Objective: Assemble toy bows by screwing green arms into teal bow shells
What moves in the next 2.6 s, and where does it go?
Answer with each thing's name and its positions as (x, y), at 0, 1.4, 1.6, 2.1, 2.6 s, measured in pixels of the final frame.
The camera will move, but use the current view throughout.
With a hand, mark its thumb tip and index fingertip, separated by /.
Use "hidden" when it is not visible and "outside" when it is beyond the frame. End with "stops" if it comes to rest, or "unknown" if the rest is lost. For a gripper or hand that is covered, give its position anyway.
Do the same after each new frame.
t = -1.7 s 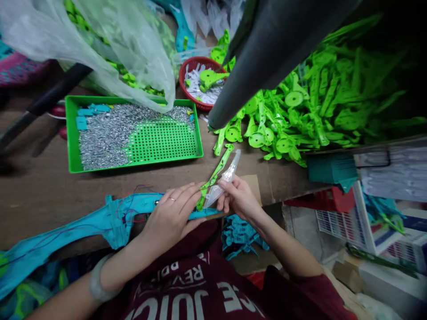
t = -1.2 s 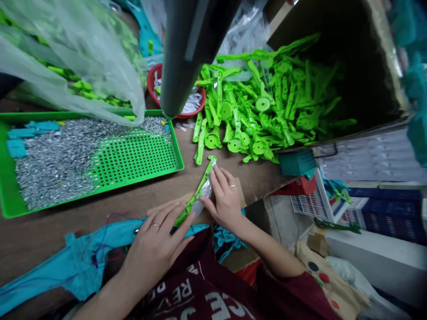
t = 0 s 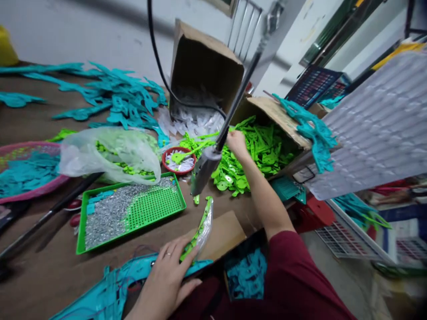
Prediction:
green bow arm cover half: hidden (197, 237) (198, 236) (207, 230) (200, 234)
left hand: (194, 273)/(201, 250) (182, 262)/(195, 250) (180, 266)/(195, 255) (199, 258)/(199, 248) (190, 278)/(175, 241)
right hand: (223, 133)/(221, 140) (222, 224)/(209, 213) (220, 223)/(211, 218) (206, 283)/(194, 244) (191, 277)/(189, 243)

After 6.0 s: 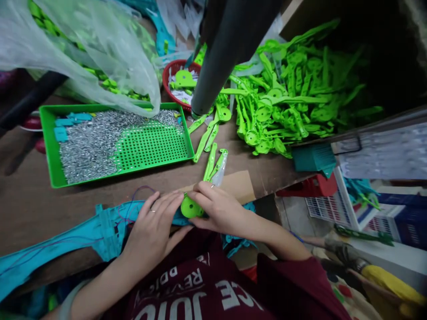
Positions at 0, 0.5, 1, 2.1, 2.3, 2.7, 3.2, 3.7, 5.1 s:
clear plastic arm insert: (220, 172) (220, 172) (220, 172) (222, 190) (222, 190) (215, 191) stops
green bow arm cover half: (204, 180) (204, 178) (207, 185) (220, 179) (220, 178) (212, 183) (202, 191) stops
grey hanging electric screwdriver: (230, 44) (230, 44) (230, 44) (230, 44) (230, 44) (230, 44) (207, 60) (252, 47) (271, 32)
left hand: (185, 222)/(185, 197) (184, 220)/(184, 199) (188, 221)/(190, 205) (210, 195)/(211, 188) (208, 193)/(209, 190) (204, 196)/(202, 188) (154, 163)/(156, 145) (167, 123)/(173, 124) (171, 156)/(181, 147)
right hand: (190, 217)/(189, 199) (186, 216)/(184, 196) (188, 217)/(189, 195) (230, 158)/(225, 160) (234, 151)/(226, 158) (237, 147)/(239, 124) (129, 84)/(146, 51) (164, 66)/(176, 28) (179, 70)/(195, 44)

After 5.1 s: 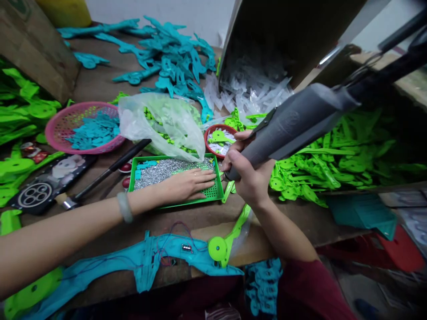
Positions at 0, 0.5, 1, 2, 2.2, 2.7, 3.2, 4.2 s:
grey hanging electric screwdriver: (287, 129) (278, 141) (242, 149) (239, 149) (240, 149) (333, 190) (308, 185) (262, 151)
left hand: (205, 195)/(213, 187) (201, 201)/(204, 190) unknown
right hand: (229, 154)/(239, 140) (221, 155)/(228, 139) (209, 159)/(212, 154) (207, 160)/(211, 155) (209, 159)/(213, 155) (280, 182)/(289, 175) (264, 185)/(271, 178) (202, 177)/(208, 165)

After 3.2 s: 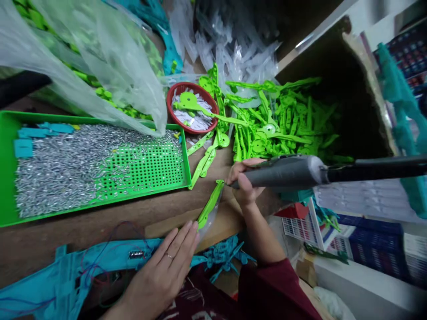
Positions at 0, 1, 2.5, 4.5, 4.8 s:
grey hanging electric screwdriver: (280, 173) (216, 144) (288, 243) outside (266, 132)
left hand: (188, 263)/(199, 237) (195, 255)/(205, 232) (196, 257)/(204, 237) (184, 260)/(195, 239) (188, 256)/(198, 236)
right hand: (242, 174)/(251, 166) (159, 164)/(172, 144) (230, 229)/(244, 210) (220, 312)/(221, 268) (193, 161)/(203, 130)

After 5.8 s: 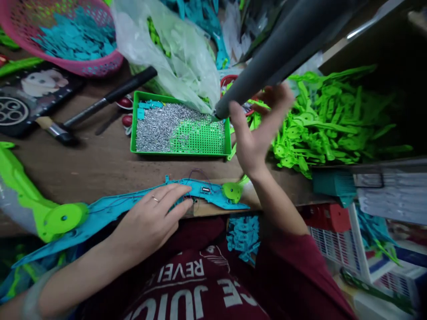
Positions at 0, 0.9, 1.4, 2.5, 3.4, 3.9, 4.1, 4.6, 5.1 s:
small circuit board with thin wires: hidden (189, 194) (193, 200) (182, 182) (184, 171) (189, 176) (189, 179) (189, 182) (184, 180)
left hand: (172, 208)/(189, 202) (181, 198)/(184, 197) (184, 205)/(191, 199) (179, 185)/(178, 187) (179, 185)/(180, 184) (180, 184)/(182, 179) (178, 184)/(183, 182) (178, 191)/(184, 191) (179, 194)/(181, 188)
right hand: (235, 111)/(250, 90) (186, 203)/(189, 193) (191, 197)/(198, 195) (190, 179)/(187, 185) (195, 184)/(198, 183) (197, 191)/(199, 189) (201, 200)/(196, 186) (196, 182)/(193, 180) (190, 177)/(188, 178)

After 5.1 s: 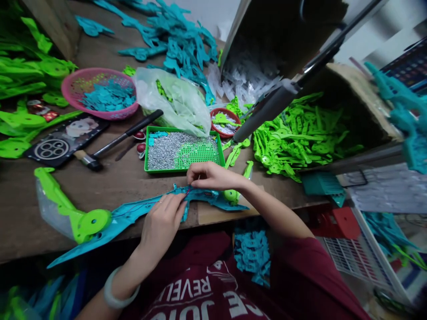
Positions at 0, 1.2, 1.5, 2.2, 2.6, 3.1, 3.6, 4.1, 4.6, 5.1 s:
left hand: (185, 203)/(187, 197) (189, 213)/(186, 206) (189, 213)/(186, 208) (190, 214)/(186, 211) (189, 213)/(188, 208) (189, 212)/(192, 200) (191, 212)/(192, 200) (190, 211)/(192, 198) (191, 208)/(191, 198) (190, 208)/(190, 197)
right hand: (194, 186)/(192, 187) (189, 189)/(194, 188) (194, 191)/(190, 197) (186, 198)/(186, 201) (196, 191)/(197, 194) (186, 190)/(187, 193) (186, 190)/(188, 195) (208, 194)/(206, 192) (206, 201)/(199, 195) (202, 194)/(197, 192)

